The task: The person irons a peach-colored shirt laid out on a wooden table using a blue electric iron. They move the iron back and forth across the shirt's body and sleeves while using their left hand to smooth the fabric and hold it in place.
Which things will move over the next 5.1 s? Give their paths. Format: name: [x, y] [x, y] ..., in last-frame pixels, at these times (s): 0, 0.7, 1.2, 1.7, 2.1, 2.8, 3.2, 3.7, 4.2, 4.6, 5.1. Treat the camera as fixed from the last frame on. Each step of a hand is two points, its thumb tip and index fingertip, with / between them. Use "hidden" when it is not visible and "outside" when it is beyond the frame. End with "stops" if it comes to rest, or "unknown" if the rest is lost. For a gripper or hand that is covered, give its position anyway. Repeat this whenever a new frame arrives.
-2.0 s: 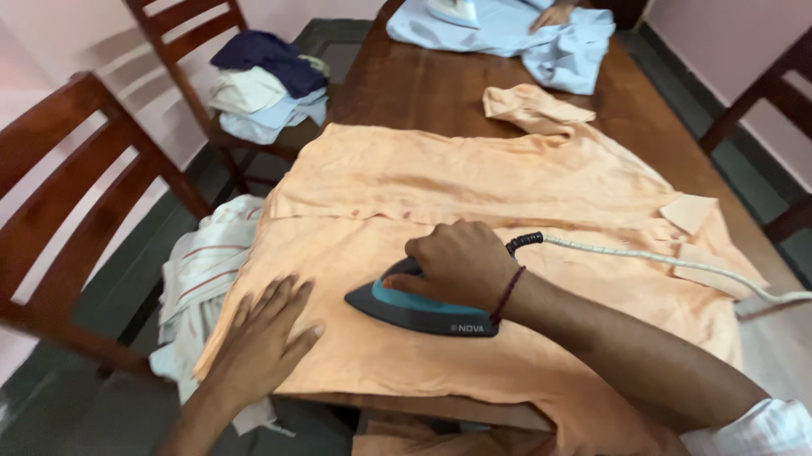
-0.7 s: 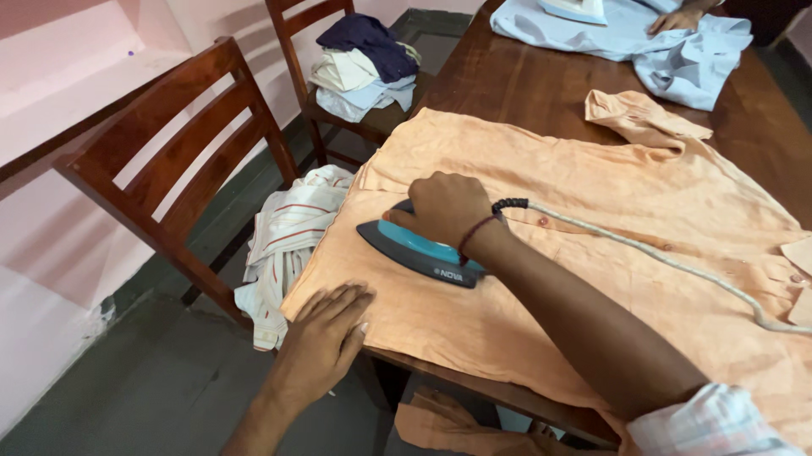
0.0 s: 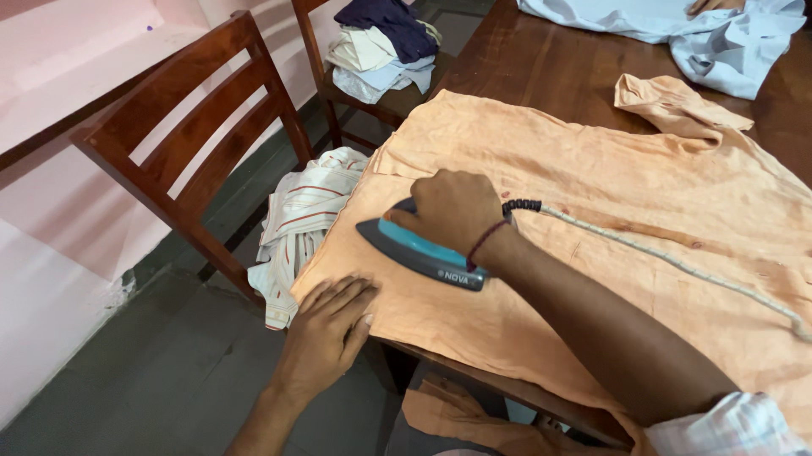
blue and black electric iron: [428, 248] [458, 225] [487, 273] [522, 305] [573, 308] [616, 304] [634, 317] [664, 339] [715, 325] [714, 349] [734, 354]
left hand: [368, 315]/[374, 286] [384, 288]/[385, 259] [396, 271]/[380, 230] [426, 265]/[421, 229] [419, 270]/[417, 231] [479, 294]/[476, 251] [490, 298]/[486, 248] [492, 298]/[487, 246] [492, 297]/[487, 246] [493, 300]/[491, 257] [544, 284]/[564, 250]
right hand: [387, 219]/[429, 212] [424, 192]/[462, 187] [452, 242]/[497, 234] [485, 274]/[533, 269] [543, 270]/[587, 269] [586, 273]/[630, 275] [606, 284]/[651, 286] [636, 301]/[683, 306] [694, 281]/[743, 295] [691, 307]/[727, 310] [714, 316]/[759, 329]

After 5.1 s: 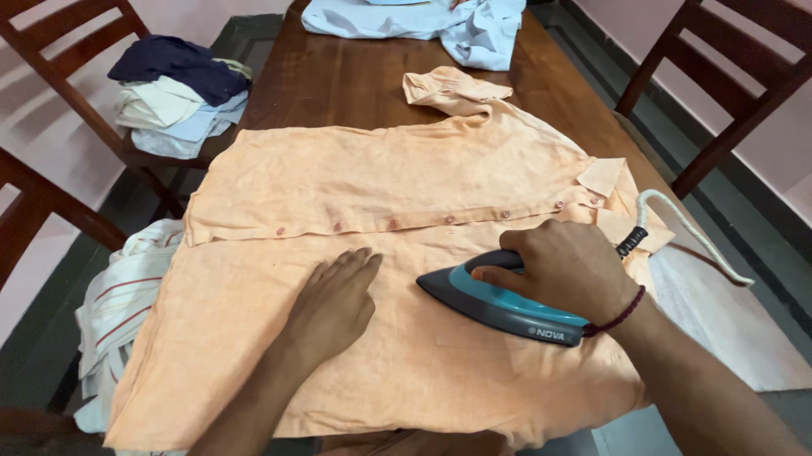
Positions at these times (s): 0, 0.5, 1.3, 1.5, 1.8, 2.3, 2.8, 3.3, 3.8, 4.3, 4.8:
blue and black electric iron: [505, 300] [528, 257] [535, 253] [532, 245] [522, 214] [514, 227] [520, 233] [537, 227] [541, 232] [511, 220] [420, 217]
peach button-up shirt: [406, 253] [406, 253] [417, 254] [421, 252] [421, 245] [414, 245] [431, 226] [432, 236] [437, 227] [406, 236] [409, 247]
left hand: [365, 297]/[372, 257] [405, 278]/[410, 246] [434, 209]/[440, 187] [435, 182]/[440, 179] [433, 144]/[431, 138] [407, 122]/[409, 113] [517, 156]/[517, 144] [501, 139]/[517, 131] [440, 171]/[452, 150] [346, 194]/[341, 172] [311, 169]/[304, 145]
right hand: [478, 276]/[518, 269] [522, 230]/[553, 227] [532, 229]/[559, 227] [527, 220]/[554, 218] [518, 193]/[549, 191] [513, 214]/[547, 209] [513, 218]/[552, 218] [523, 205]/[563, 208] [524, 201]/[563, 208] [492, 194]/[537, 194] [394, 191]/[431, 185]

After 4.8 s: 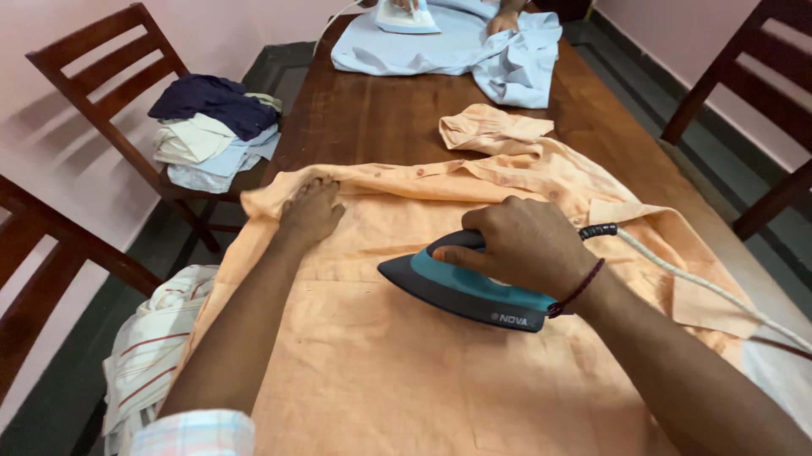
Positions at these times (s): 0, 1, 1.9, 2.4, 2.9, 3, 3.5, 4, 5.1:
blue and black electric iron: [466, 286] [459, 288] [458, 235] [476, 244] [516, 277] [515, 279] [511, 264] [502, 231] [546, 268]
peach button-up shirt: [444, 298] [435, 293] [429, 307] [429, 307] [429, 307] [429, 307] [429, 307] [429, 307] [424, 334]
left hand: [342, 209]/[335, 184] [352, 223]/[348, 197] [387, 328]/[381, 283] [381, 330]/[378, 285] [384, 335]/[381, 289] [388, 341]/[384, 292] [441, 354]/[438, 306] [438, 363]/[436, 313] [581, 389]/[596, 369]
right hand: [438, 257]/[478, 248] [426, 265]/[466, 256] [427, 218]/[464, 205] [447, 228]/[479, 215] [484, 263]/[523, 250] [485, 270]/[526, 256] [480, 246]/[513, 234] [470, 207]/[503, 192] [512, 246]/[548, 233]

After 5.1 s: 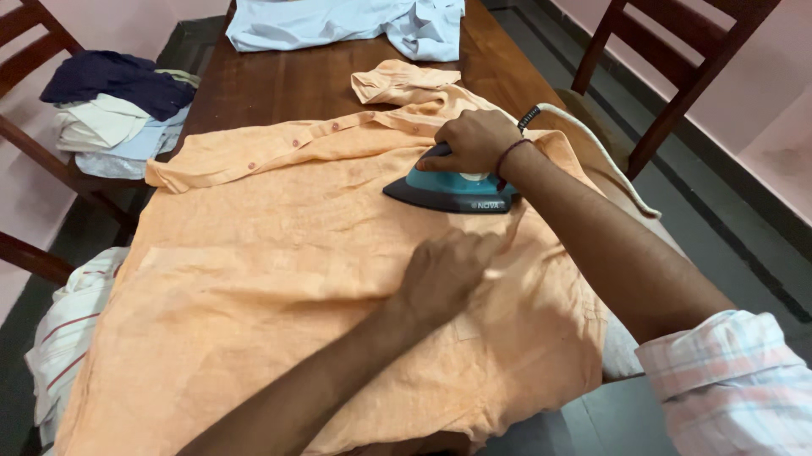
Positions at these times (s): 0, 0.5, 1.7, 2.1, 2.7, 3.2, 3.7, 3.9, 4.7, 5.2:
blue and black electric iron: [453, 186] [450, 192] [456, 193] [457, 191] [376, 239] [339, 288] [289, 295] [273, 297] [240, 296] [254, 230]
peach button-up shirt: [355, 260] [362, 273] [343, 278] [344, 277] [342, 278] [348, 278] [346, 281] [333, 290] [340, 268] [340, 268]
left hand: [482, 272]/[490, 252] [522, 402]/[515, 373] [415, 412]/[410, 367] [334, 418]/[331, 391] [318, 380]/[312, 362] [272, 396]/[261, 390] [226, 422]/[204, 404] [178, 419]/[140, 421] [184, 338]/[148, 306] [186, 340]/[156, 307]
right hand: [421, 169]/[453, 157] [417, 174]/[449, 158] [426, 176]/[447, 153] [425, 174]/[446, 149] [333, 225]/[369, 190] [286, 275]/[336, 242] [234, 289]/[282, 254] [223, 286]/[270, 253] [183, 287]/[232, 256] [205, 214]/[244, 193]

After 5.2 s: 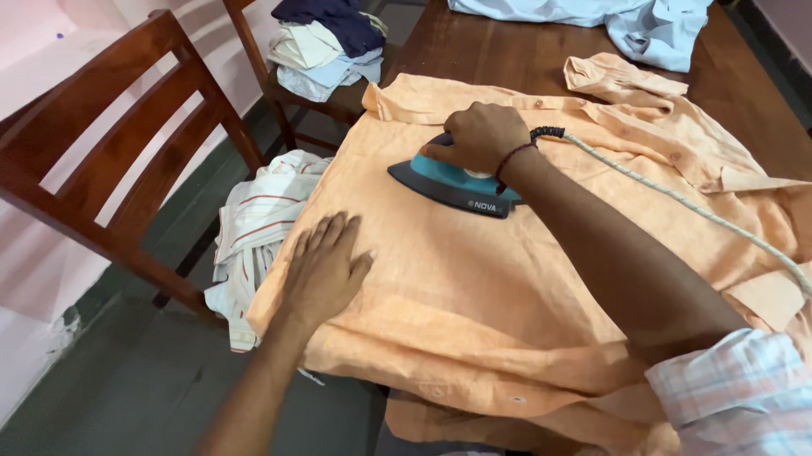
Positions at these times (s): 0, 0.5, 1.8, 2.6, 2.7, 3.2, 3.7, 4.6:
blue and black electric iron: [455, 182] [465, 152] [554, 236] [592, 210] [601, 201] [641, 185] [633, 227] [654, 236]
left hand: [370, 255]/[353, 217] [374, 254]/[368, 218] [413, 213]/[394, 176] [476, 219]/[472, 181] [475, 218]/[471, 181] [473, 217]/[469, 181] stops
right hand: [425, 152]/[458, 145] [437, 122]/[470, 117] [527, 210]/[565, 205] [569, 172]/[607, 171] [578, 161]/[614, 163] [619, 143]/[654, 146] [609, 189]/[646, 192] [629, 194]/[675, 201]

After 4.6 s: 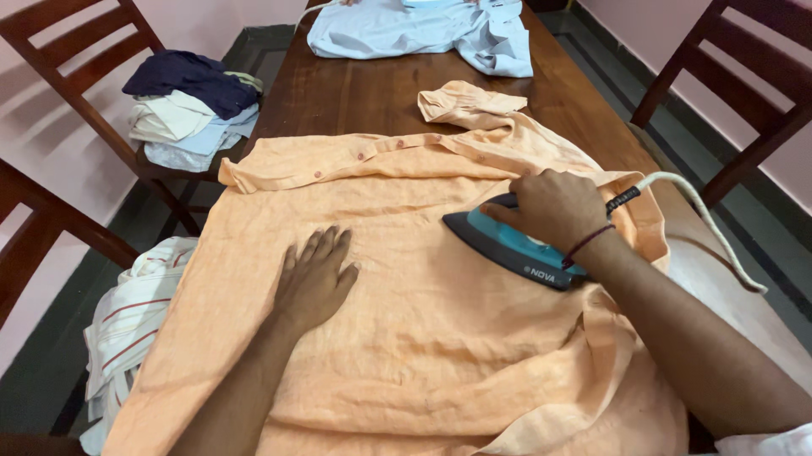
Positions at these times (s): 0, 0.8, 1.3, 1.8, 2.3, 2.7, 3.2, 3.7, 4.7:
blue and black electric iron: [518, 246] [530, 195] [537, 211] [542, 242] [520, 223] [505, 202] [503, 200] [512, 228] [493, 204]
right hand: [484, 212]/[527, 208] [499, 165]/[538, 163] [508, 186]/[535, 175] [519, 223]/[536, 200] [497, 203]/[524, 190] [480, 179]/[514, 172] [476, 177]/[508, 169] [485, 211]/[513, 197] [466, 177]/[499, 173]

